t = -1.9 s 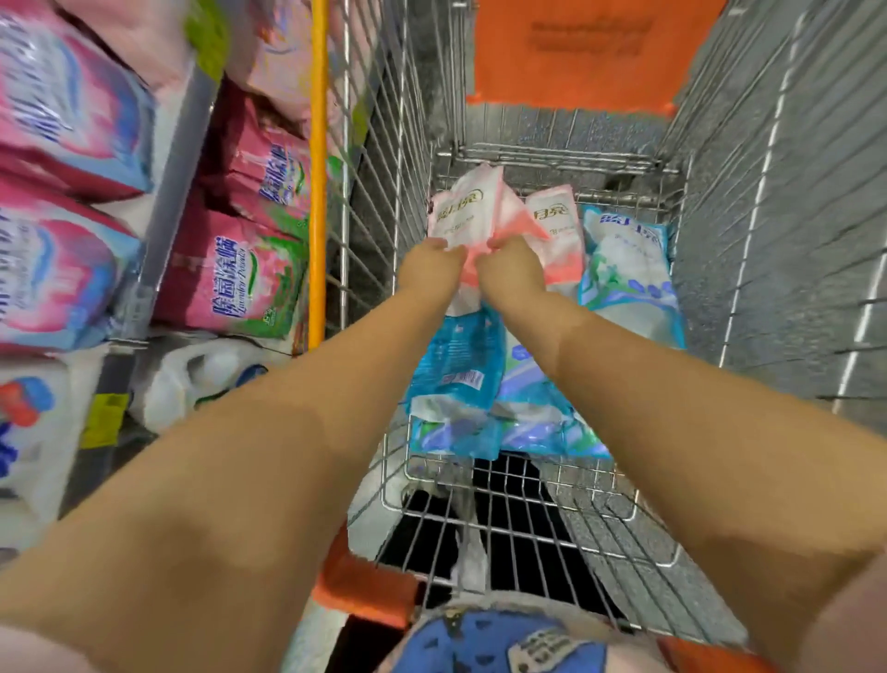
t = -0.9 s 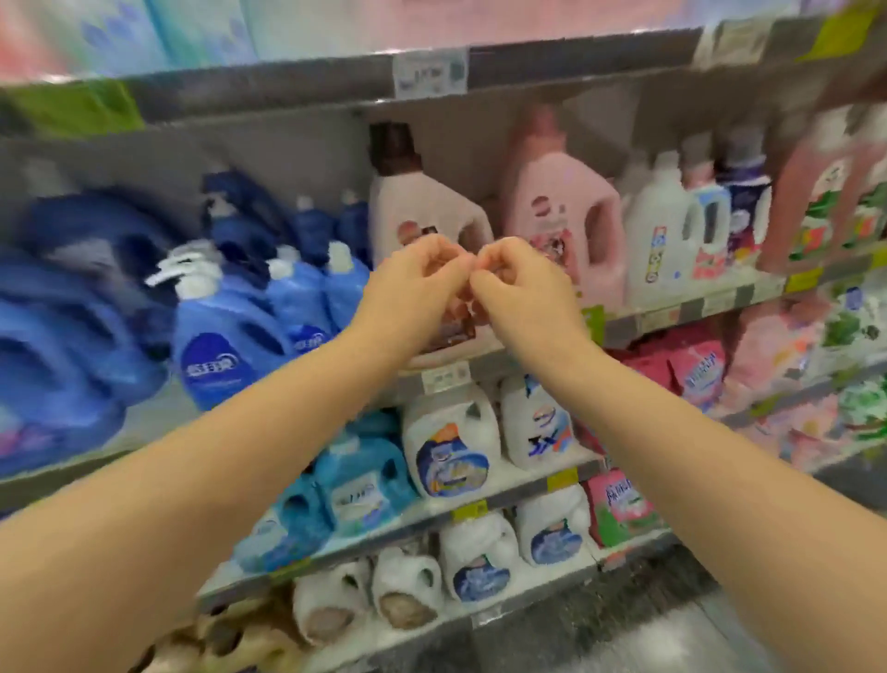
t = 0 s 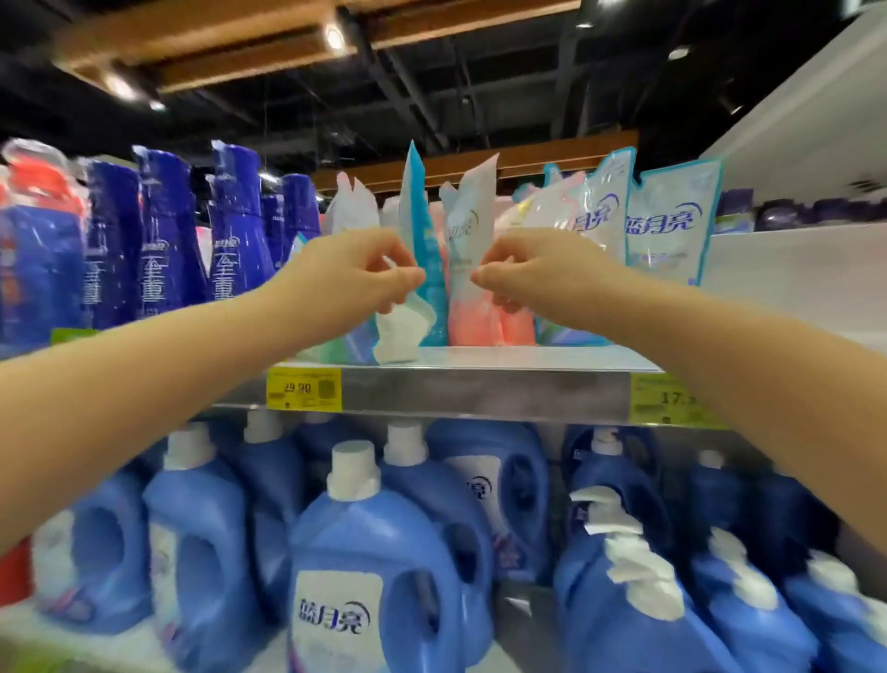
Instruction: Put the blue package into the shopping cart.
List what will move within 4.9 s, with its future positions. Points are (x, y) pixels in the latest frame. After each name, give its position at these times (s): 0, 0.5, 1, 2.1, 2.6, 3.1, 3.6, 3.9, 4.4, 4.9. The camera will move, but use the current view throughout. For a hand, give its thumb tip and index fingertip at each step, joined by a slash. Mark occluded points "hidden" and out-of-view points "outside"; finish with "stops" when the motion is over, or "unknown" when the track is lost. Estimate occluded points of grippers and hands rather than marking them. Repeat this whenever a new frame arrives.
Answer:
blue and white detergent pouch: (363, 330) (363, 330) (344, 315) (452, 230) (837, 113) hidden hidden hidden hidden hidden
left hand: (428, 265)/(423, 271) (336, 294)/(332, 280) (333, 320)/(296, 305) (453, 236)/(424, 223) outside/(730, 99) unknown
right hand: (463, 265)/(471, 276) (364, 264)/(401, 298) (286, 317)/(348, 311) (421, 239)/(462, 219) (819, 127)/(866, 124) unknown

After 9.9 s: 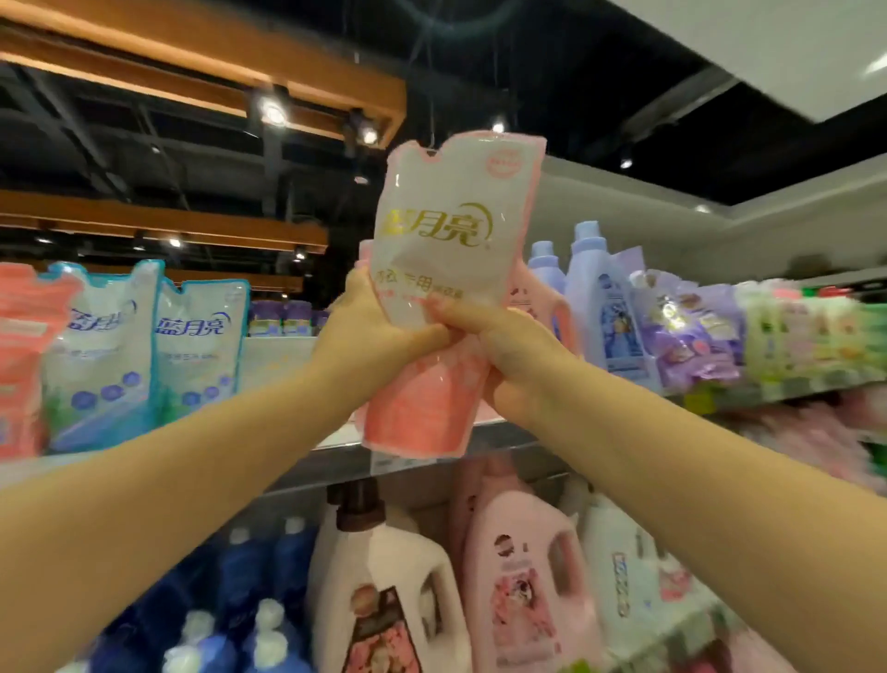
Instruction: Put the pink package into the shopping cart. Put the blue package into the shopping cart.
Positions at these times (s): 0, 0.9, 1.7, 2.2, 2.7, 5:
pink and white detergent pouch: (446, 294) outside hidden hidden hidden hidden
right hand: (420, 305)/(423, 298) outside unknown

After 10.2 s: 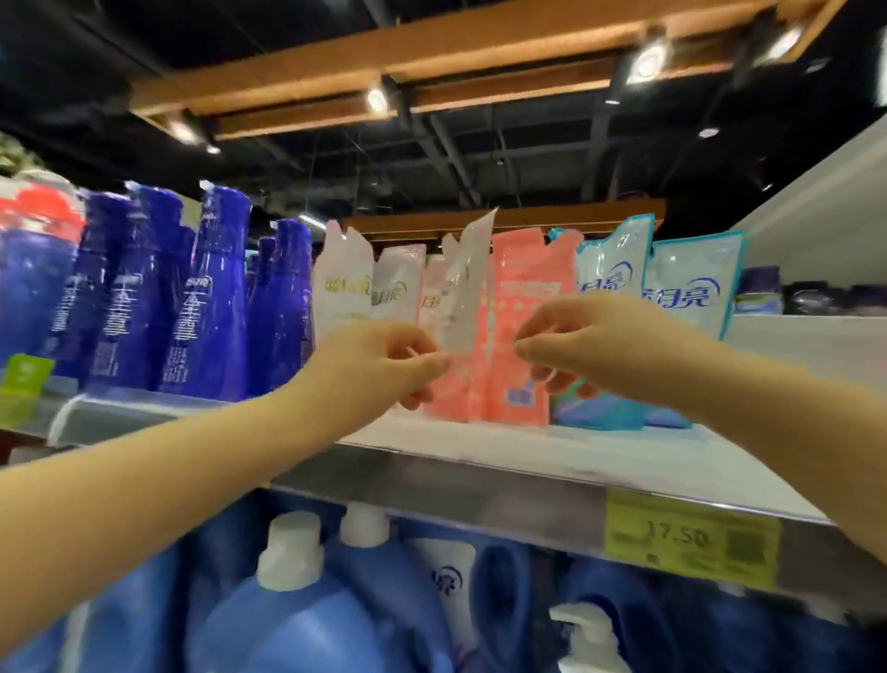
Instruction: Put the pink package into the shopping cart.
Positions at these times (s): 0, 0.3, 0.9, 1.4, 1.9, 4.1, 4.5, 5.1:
pink and white detergent pouch: (342, 305) (342, 305) (346, 319) (387, 314) (497, 256) hidden hidden hidden
pink and white detergent pouch: (459, 316) (459, 316) (467, 325) (466, 298) (665, 231) hidden hidden hidden
left hand: (456, 350)/(452, 369) (363, 328)/(337, 285) (344, 317)/(339, 317) (371, 303)/(369, 311) (471, 247)/(480, 242) unknown
right hand: (510, 343)/(508, 357) (413, 315)/(455, 309) (449, 340)/(490, 314) (450, 306)/(492, 273) (623, 253)/(697, 197) unknown

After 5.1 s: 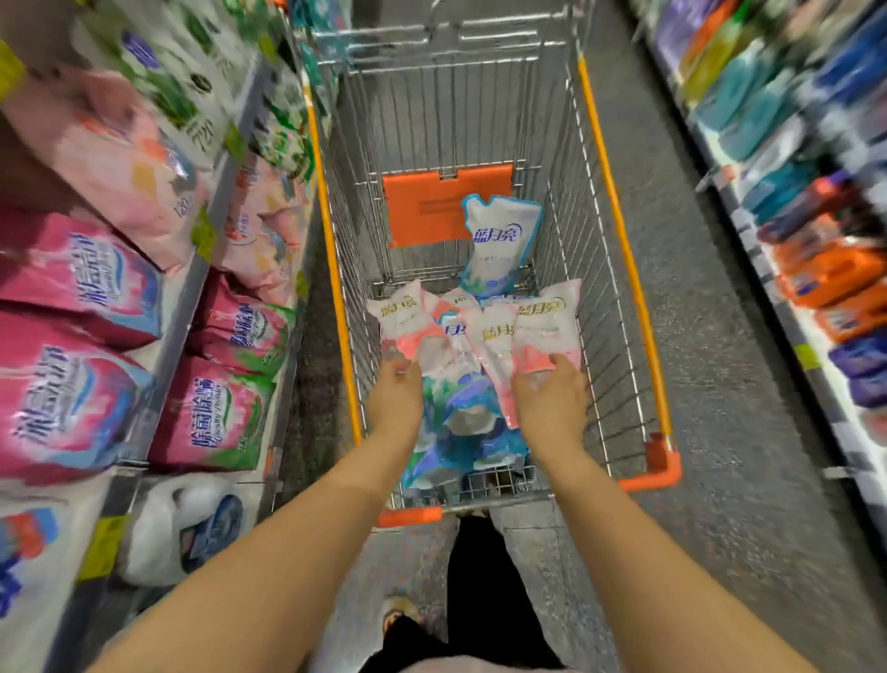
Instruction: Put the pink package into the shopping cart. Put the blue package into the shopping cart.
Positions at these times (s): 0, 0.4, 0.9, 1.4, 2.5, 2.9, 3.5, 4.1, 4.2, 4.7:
left hand: (416, 361)/(417, 367) (276, 412)/(300, 430) unknown
right hand: (520, 368)/(553, 354) (434, 395)/(464, 357) unknown

